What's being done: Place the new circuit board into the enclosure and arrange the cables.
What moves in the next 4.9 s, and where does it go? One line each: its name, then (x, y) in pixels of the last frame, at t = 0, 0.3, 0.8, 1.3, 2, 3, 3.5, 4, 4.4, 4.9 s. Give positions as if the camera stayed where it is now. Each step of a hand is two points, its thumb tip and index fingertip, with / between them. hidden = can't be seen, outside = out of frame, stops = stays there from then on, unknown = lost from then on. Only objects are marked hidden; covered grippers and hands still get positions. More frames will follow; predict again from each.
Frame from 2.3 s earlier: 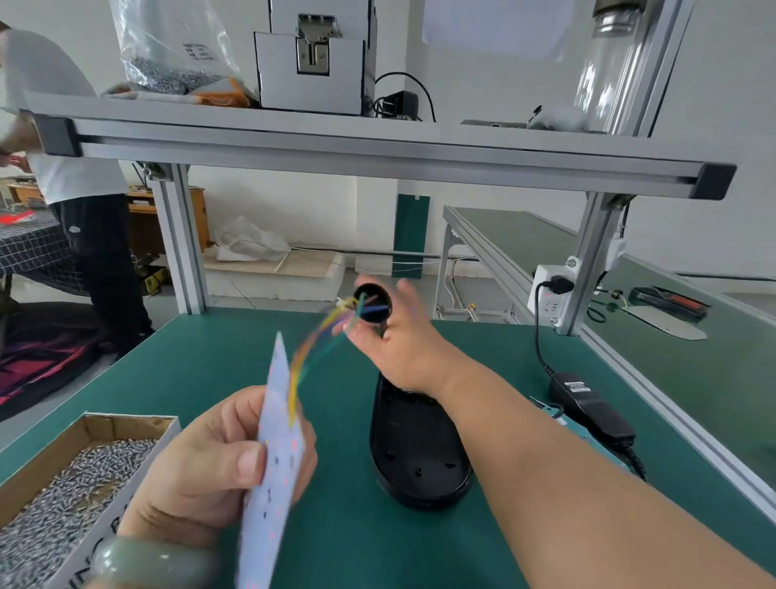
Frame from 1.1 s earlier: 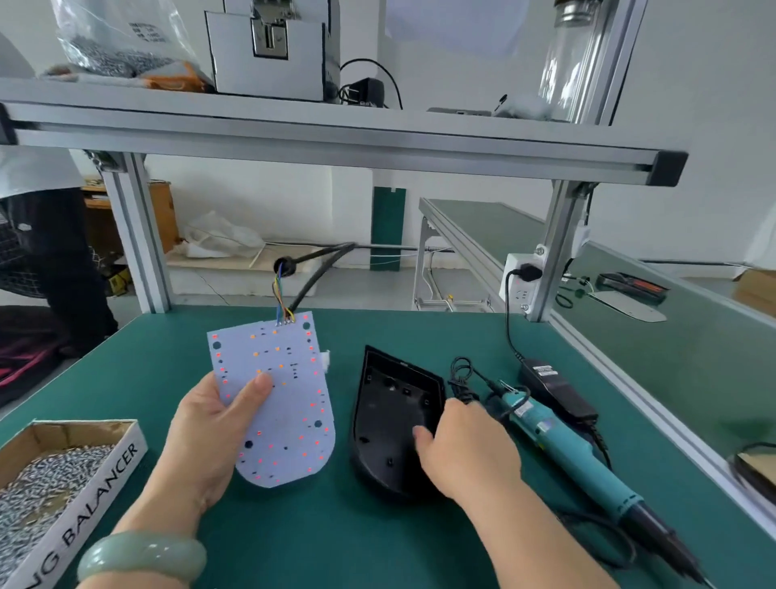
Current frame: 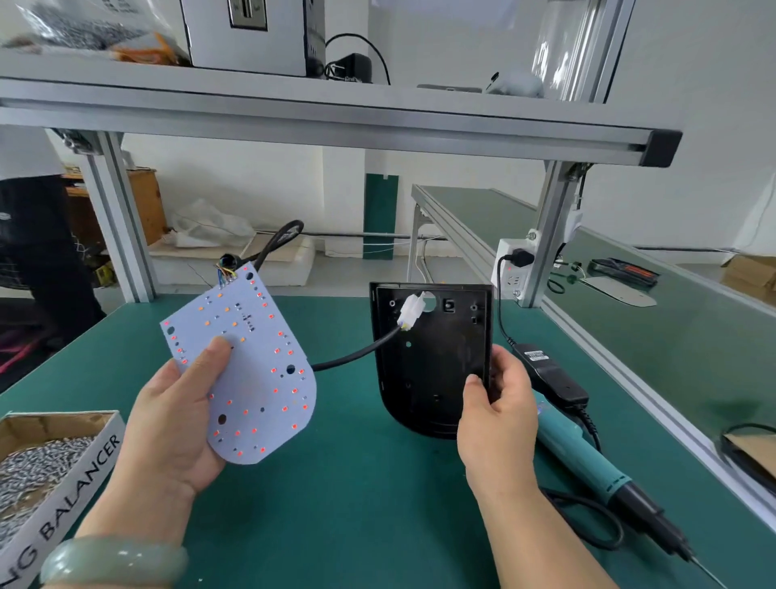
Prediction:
white LED circuit board with cable: (245, 367) (213, 343) (199, 328) (249, 348) (241, 362) (328, 405) (336, 389) (312, 380) (336, 386) (327, 415)
black plastic enclosure: (433, 358) (412, 365) (400, 377) (413, 389) (424, 381) (393, 418) (379, 439) (360, 425) (380, 434) (370, 459)
left hand: (218, 338)/(232, 332) (183, 322)/(196, 304) (182, 315)/(179, 299) (228, 334)/(233, 322) (216, 344)/(223, 338) (306, 374)/(337, 381) (304, 366)/(337, 366) (285, 358)/(313, 353) (305, 366)/(335, 363) (299, 386)/(327, 382)
right hand: (467, 372)/(469, 343) (457, 385)/(450, 349) (430, 382)/(436, 354) (439, 369)/(448, 355) (448, 377)/(442, 341) (422, 372)/(400, 368) (442, 415)/(433, 424) (462, 352)/(439, 343) (429, 352)/(406, 372) (430, 374)/(426, 323)

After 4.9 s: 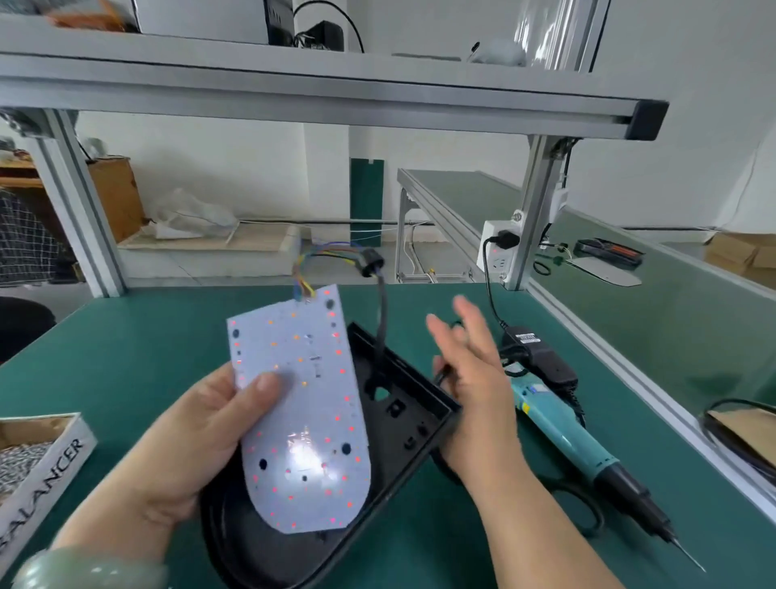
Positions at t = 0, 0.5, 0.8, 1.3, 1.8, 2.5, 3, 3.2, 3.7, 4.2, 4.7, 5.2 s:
white LED circuit board with cable: (301, 410) (258, 370) (278, 404) (320, 436) (292, 424) (311, 417) (321, 421) (326, 422) (315, 415) (279, 395) (303, 416) (324, 394)
black plastic enclosure: (346, 455) (322, 415) (344, 413) (391, 427) (357, 420) (337, 377) (339, 385) (341, 386) (334, 401) (348, 384) (358, 390) (334, 404)
left hand: (269, 381)/(300, 375) (221, 366)/(259, 353) (267, 382)/(283, 364) (290, 410)/(319, 395) (267, 401)/(294, 382) (293, 409)/(312, 386) (317, 414)/(327, 395) (318, 418)/(330, 394) (312, 412)/(317, 381) (270, 389)/(280, 363) (289, 396)/(303, 364) (322, 366)/(302, 322)
right hand: (411, 362)/(406, 310) (395, 378)/(380, 381) (416, 359)/(406, 299) (416, 380)/(398, 398) (395, 355)/(378, 331) (339, 321)/(324, 316) (365, 345)/(341, 332) (357, 352)/(345, 340) (348, 363)/(341, 353) (355, 350)/(329, 332) (381, 292)/(371, 301) (386, 327)/(374, 291)

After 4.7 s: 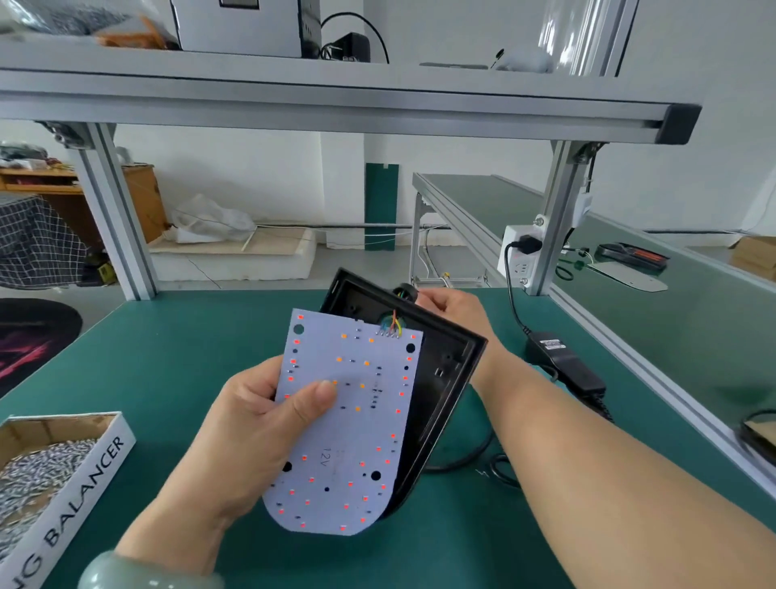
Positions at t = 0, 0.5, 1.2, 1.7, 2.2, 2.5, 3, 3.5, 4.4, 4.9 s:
white LED circuit board with cable: (342, 419) (357, 398) (381, 395) (404, 387) (378, 409) (386, 406) hidden hidden hidden hidden
black plastic enclosure: (394, 395) (367, 407) (387, 398) (409, 387) (382, 411) (389, 408) (316, 338) (306, 377) (297, 357) (320, 349)
left hand: (331, 399)/(339, 368) (355, 369)/(336, 327) (378, 366)/(359, 363) (376, 393)/(376, 383) (360, 323)/(346, 352) (370, 328)/(361, 344) (382, 359)/(333, 331) (291, 381)/(291, 334) (334, 351)/(373, 396) (352, 353)/(402, 364)
right hand: (407, 297)/(398, 307) (418, 332)/(404, 297) (416, 350)/(427, 314) (436, 347)/(433, 332) (407, 355)/(405, 350) (408, 360)/(414, 346) (331, 440)/(340, 334) (390, 373)/(385, 329) (341, 383)/(358, 411) (344, 411)/(351, 437)

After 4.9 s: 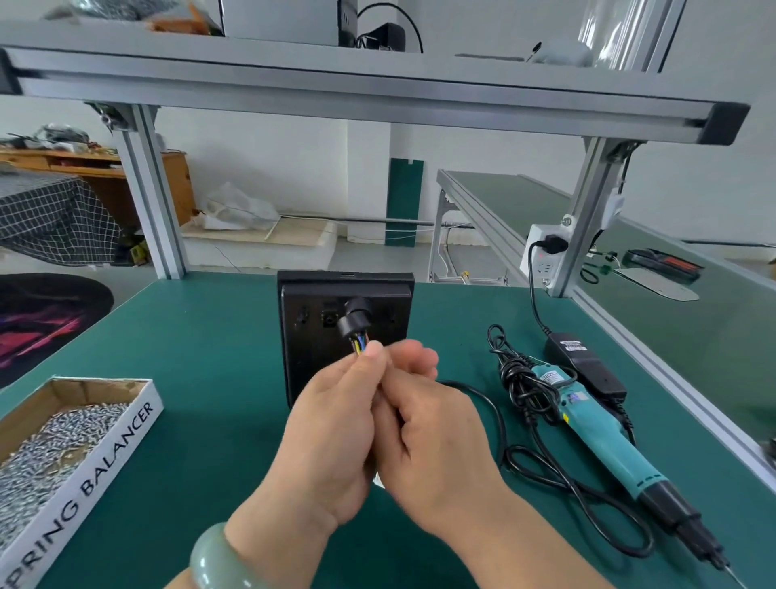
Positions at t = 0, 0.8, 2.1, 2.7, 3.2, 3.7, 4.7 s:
black plastic enclosure: (343, 330) (329, 322) (389, 342) (386, 342) (380, 339) (377, 341) (386, 343)
left hand: (373, 337)/(422, 350) (424, 382)/(415, 388) (422, 376)/(441, 335) (421, 375)/(436, 339) (402, 377)/(417, 352) (399, 369)/(412, 351) (409, 381)/(427, 349)
right hand: (363, 391)/(368, 417) (413, 363)/(398, 365) (417, 357)/(414, 322) (418, 368)/(398, 356) (413, 361)/(412, 322) (421, 355)/(423, 319) (427, 361)/(428, 391)

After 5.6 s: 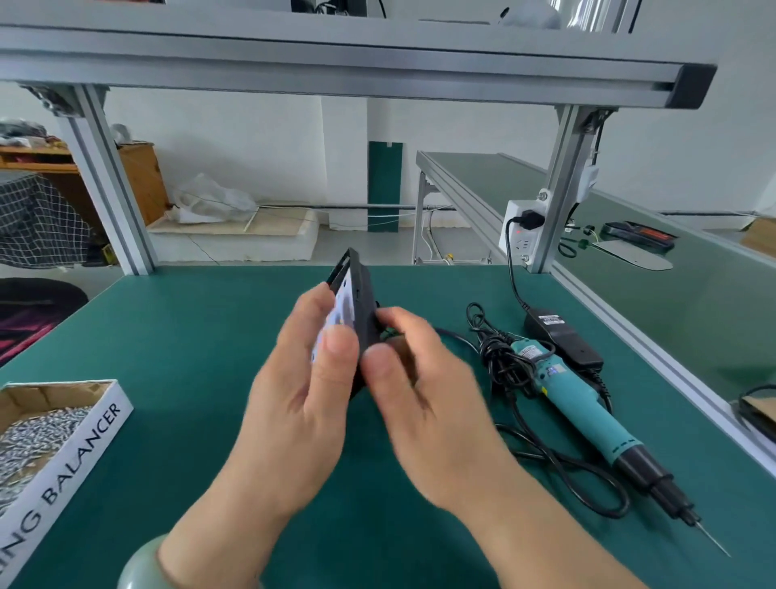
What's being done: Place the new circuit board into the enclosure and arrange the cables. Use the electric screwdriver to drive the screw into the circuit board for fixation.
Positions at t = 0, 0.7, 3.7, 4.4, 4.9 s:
white LED circuit board with cable: (338, 313) (378, 411) (404, 428) stops
black plastic enclosure: (354, 318) (381, 414) (405, 426) stops
teal electric screwdriver: (599, 427) (599, 427) hidden (579, 353) (583, 361)
left hand: (370, 332)/(382, 287) (364, 367)/(366, 384) unknown
right hand: (361, 344)/(341, 326) (403, 361)/(391, 367) unknown

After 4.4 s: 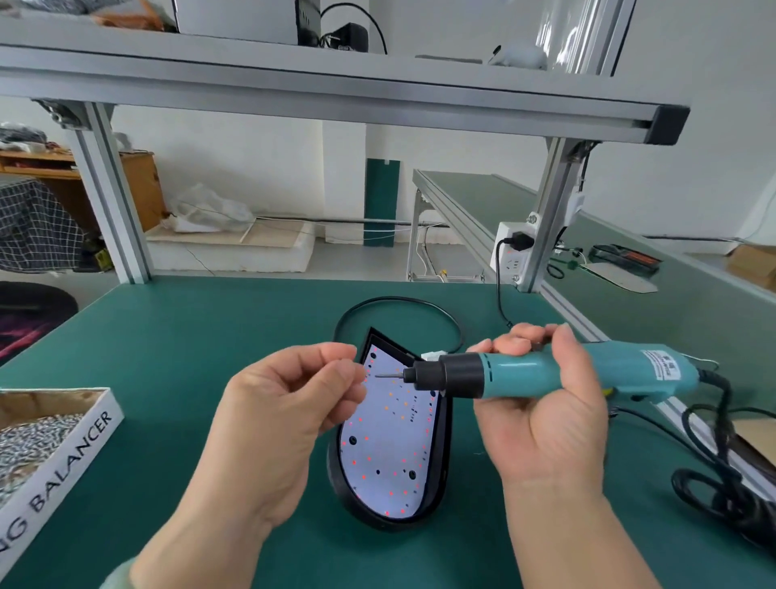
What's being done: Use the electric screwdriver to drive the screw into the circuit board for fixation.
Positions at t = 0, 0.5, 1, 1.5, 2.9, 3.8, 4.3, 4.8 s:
teal electric screwdriver: (558, 372) (561, 379) (561, 379) (572, 379) (537, 351) (572, 372) stops
small silver screw: hidden (381, 378) (389, 385) (383, 388) (392, 481) hidden hidden hidden
left hand: (347, 363)/(358, 351) (370, 368)/(390, 365) (377, 379)/(393, 379) (336, 364)/(318, 353) (361, 434)/(346, 438) outside unknown
right hand: (555, 321)/(553, 330) (558, 330)/(560, 338) (552, 334)/(558, 339) (551, 332)/(560, 340) (464, 352)/(487, 374) (535, 340)/(544, 342) stops

